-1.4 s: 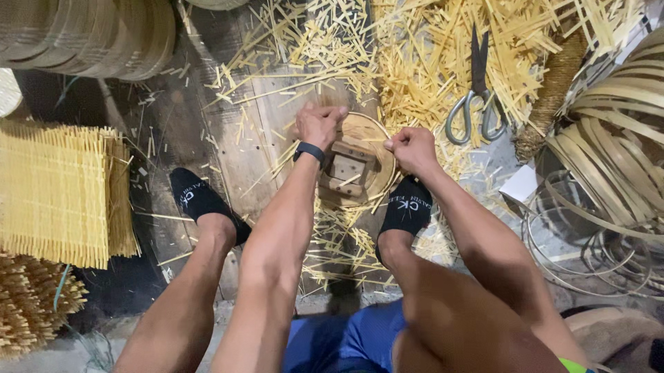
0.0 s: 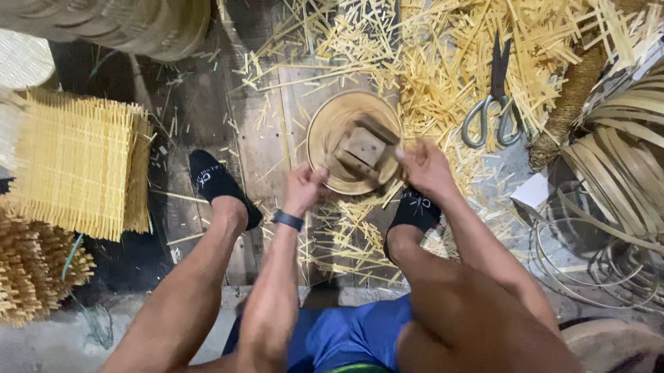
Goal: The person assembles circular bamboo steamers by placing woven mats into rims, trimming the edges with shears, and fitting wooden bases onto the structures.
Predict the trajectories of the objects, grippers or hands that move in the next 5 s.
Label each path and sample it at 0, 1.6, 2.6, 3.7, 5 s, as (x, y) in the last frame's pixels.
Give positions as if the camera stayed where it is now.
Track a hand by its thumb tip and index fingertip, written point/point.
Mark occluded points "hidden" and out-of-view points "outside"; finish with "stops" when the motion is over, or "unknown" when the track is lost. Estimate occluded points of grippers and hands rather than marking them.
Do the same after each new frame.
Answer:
round wooden mold with block handle: (358, 145) (449, 136) (385, 119) (363, 125) hidden
round woven bamboo tray: (355, 142) outside outside stops
woven bamboo mat: (75, 164) (75, 164) (75, 164) (71, 153) (357, 117)
left hand: (325, 167)/(322, 174) outside (349, 83)/(352, 74) (167, 170)/(167, 173) (319, 140)/(310, 136)
right hand: (393, 159)/(403, 157) (465, 156)/(473, 126) (424, 123)/(398, 113) (406, 140)/(404, 145) (406, 130)/(413, 127)

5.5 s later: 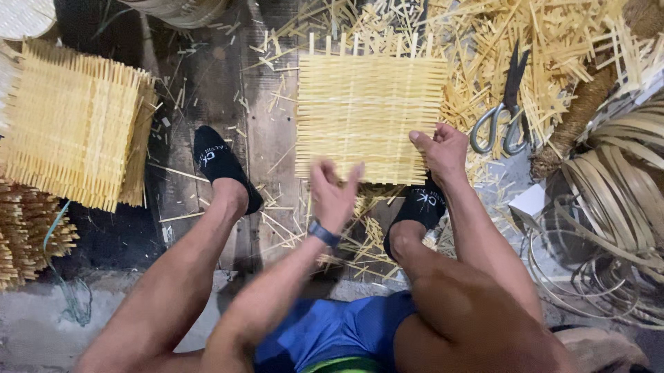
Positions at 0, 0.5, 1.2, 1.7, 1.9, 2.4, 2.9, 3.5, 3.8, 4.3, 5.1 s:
thin bamboo rim hoop: hidden hidden hidden outside outside outside (485, 189) (428, 250) (394, 92) (379, 157) (366, 113)
left hand: (357, 164)/(331, 164) (351, 172)/(353, 172) (371, 179)/(371, 181) (409, 203)/(404, 192) (409, 200)/(404, 190) (455, 189)/(450, 161) (409, 144)/(436, 147) (349, 105)/(366, 166) (283, 92)/(311, 100) (316, 80)/(313, 111) (309, 106)/(306, 97)
right hand: (413, 134)/(417, 128) (429, 133)/(445, 126) outside outside outside outside (532, 170)/(572, 122) (377, 166)/(389, 171) (517, 95)/(468, 113) (480, 104)/(453, 143) (428, 113)/(433, 108)

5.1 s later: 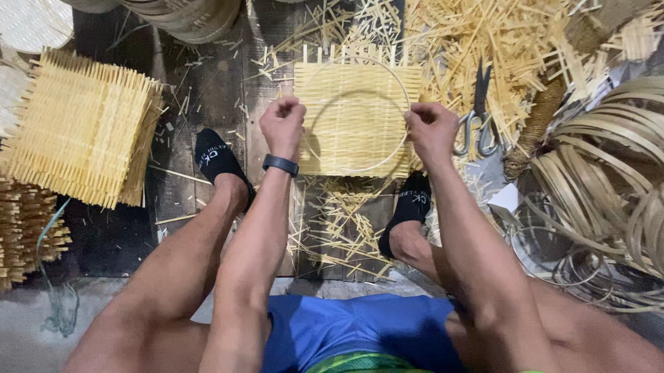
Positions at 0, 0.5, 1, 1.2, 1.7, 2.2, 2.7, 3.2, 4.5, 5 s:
round wooden mold with block handle: hidden hidden hidden hidden hidden hidden hidden hidden (344, 137) (351, 124)
woven bamboo mat: (356, 119) (356, 119) (356, 119) (356, 119) (356, 119) (372, 122) (371, 120) (363, 137) (346, 135) (348, 118)
thin bamboo rim hoop: (353, 114) (353, 124) (356, 123) (355, 125) (355, 135) (368, 132) (368, 131) (362, 139) (344, 137) (348, 123)
large metal shears: (477, 114) (477, 114) (477, 114) (477, 114) (477, 114) (477, 114) (477, 114) (477, 114) (459, 127) (458, 156)
left hand: (301, 108)/(298, 100) (306, 128)/(302, 114) (307, 126)/(301, 115) (307, 130)/(302, 118) (308, 134)/(302, 126) (368, 86)/(367, 81) (367, 88)/(366, 83) (365, 85)/(352, 99) (314, 175)/(324, 159) (362, 146)/(331, 98)
right hand: (407, 112)/(411, 109) (402, 125)/(404, 120) (405, 124)/(408, 120) (404, 125)/(407, 120) (402, 132)/(405, 128) (334, 184)/(340, 145) (338, 181)/(340, 143) (377, 95)/(382, 116) (449, 160)/(458, 157) (444, 176)/(445, 173)

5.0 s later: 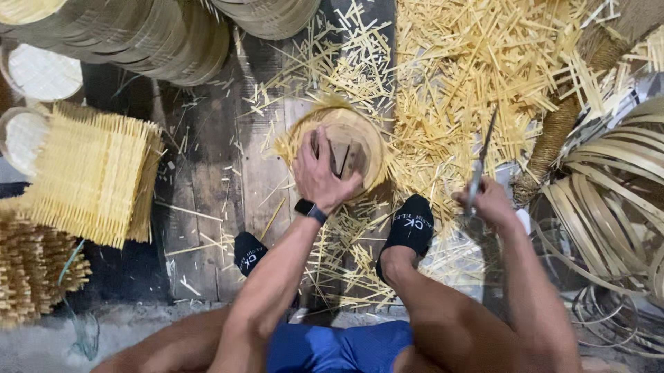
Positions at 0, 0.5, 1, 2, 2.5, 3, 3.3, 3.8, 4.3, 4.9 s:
round wooden mold with block handle: (340, 152) (348, 162) (352, 168) (353, 173) (351, 171) (346, 169) (349, 169) (349, 172) stops
woven bamboo mat: (334, 148) (345, 160) (350, 166) (352, 170) (349, 169) (345, 167) (348, 168) (349, 171) stops
thin bamboo rim hoop: (337, 151) (348, 162) (350, 167) (352, 171) (349, 170) (345, 169) (350, 169) (349, 172) stops
large metal shears: (478, 171) (403, 155) (418, 151) (400, 145) (412, 161) (415, 153) (412, 139) (416, 159) (418, 159) (405, 151)
left hand: (354, 174)/(316, 128) (369, 178)/(329, 136) (360, 194)/(351, 139) (355, 202)/(370, 154) (365, 196)/(359, 144) (369, 189)/(359, 145) (368, 197)/(372, 155) (363, 204)/(376, 169) (374, 201)/(359, 155) (365, 203)/(354, 151)
right hand: (455, 198)/(459, 193) (405, 171)/(431, 162) (426, 159)/(445, 153) (409, 156)/(434, 151) (414, 174)/(439, 165) (424, 161)/(444, 164) (419, 162)/(443, 149) (426, 163)/(440, 161) (429, 165)/(442, 157) (417, 161)/(432, 158)

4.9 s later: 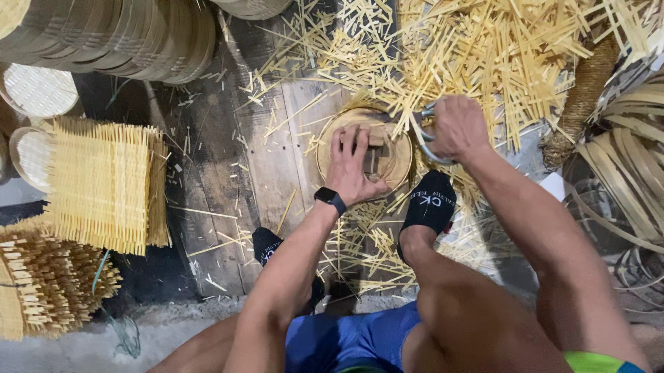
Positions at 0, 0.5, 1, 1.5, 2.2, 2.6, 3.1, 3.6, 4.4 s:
round wooden mold with block handle: (366, 152) (364, 151) (365, 159) (365, 162) (367, 170) (367, 170) (365, 169) (365, 153) (391, 137)
woven bamboo mat: (364, 152) (363, 152) (364, 159) (365, 162) (369, 167) (368, 169) (366, 168) (366, 153) (381, 120)
thin bamboo rim hoop: (364, 152) (363, 152) (364, 159) (365, 162) (369, 167) (368, 169) (366, 168) (366, 153) (381, 120)
large metal shears: (420, 120) (427, 124) (436, 127) (481, 93) (495, 90) stops
left hand: (381, 181)/(364, 127) (366, 180)/(379, 132) (355, 172)/(387, 150) (373, 178)/(389, 147) (373, 122)/(367, 116) (360, 115)/(354, 112) (322, 165)/(318, 165) (350, 191)/(355, 186) (349, 138)/(349, 121)
right hand: (435, 129)/(452, 123) (442, 134)/(458, 123) (442, 139)/(463, 125) (471, 120)/(501, 106) (411, 154)/(415, 156) (410, 153)/(416, 153) (408, 162)/(414, 163) (399, 177)/(399, 179) (382, 153)/(384, 130)

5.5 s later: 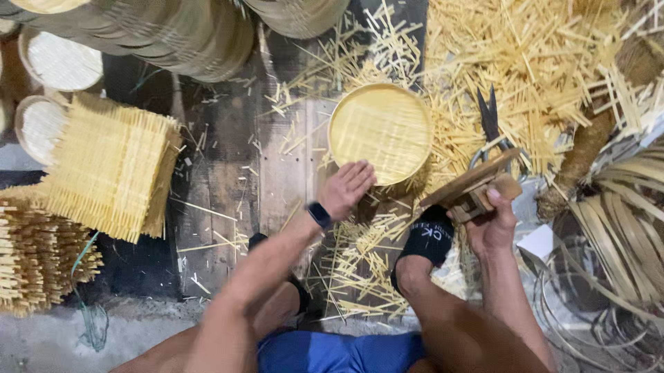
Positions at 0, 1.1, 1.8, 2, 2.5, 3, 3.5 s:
round wooden mold with block handle: (472, 186) (456, 170) (365, 159) (365, 159) (365, 159) (365, 159) hidden
woven bamboo mat: (381, 135) outside hidden hidden hidden hidden hidden
thin bamboo rim hoop: (381, 135) outside hidden hidden hidden hidden hidden
woven bamboo mat: (109, 168) (109, 168) (109, 168) (85, 168) (138, 171) (154, 168) (309, 180)
left hand: (347, 181)/(361, 163) outside (186, 163)/(144, 140) (145, 189)/(128, 177) (204, 205)/(200, 194) (149, 203)/(146, 208) (261, 187)/(240, 167)
right hand: (492, 193)/(471, 180) (476, 178)/(458, 166) (409, 188)/(401, 200) (413, 194)/(405, 197) (420, 190)/(410, 195) (421, 191)/(409, 192) (443, 172)/(422, 169)

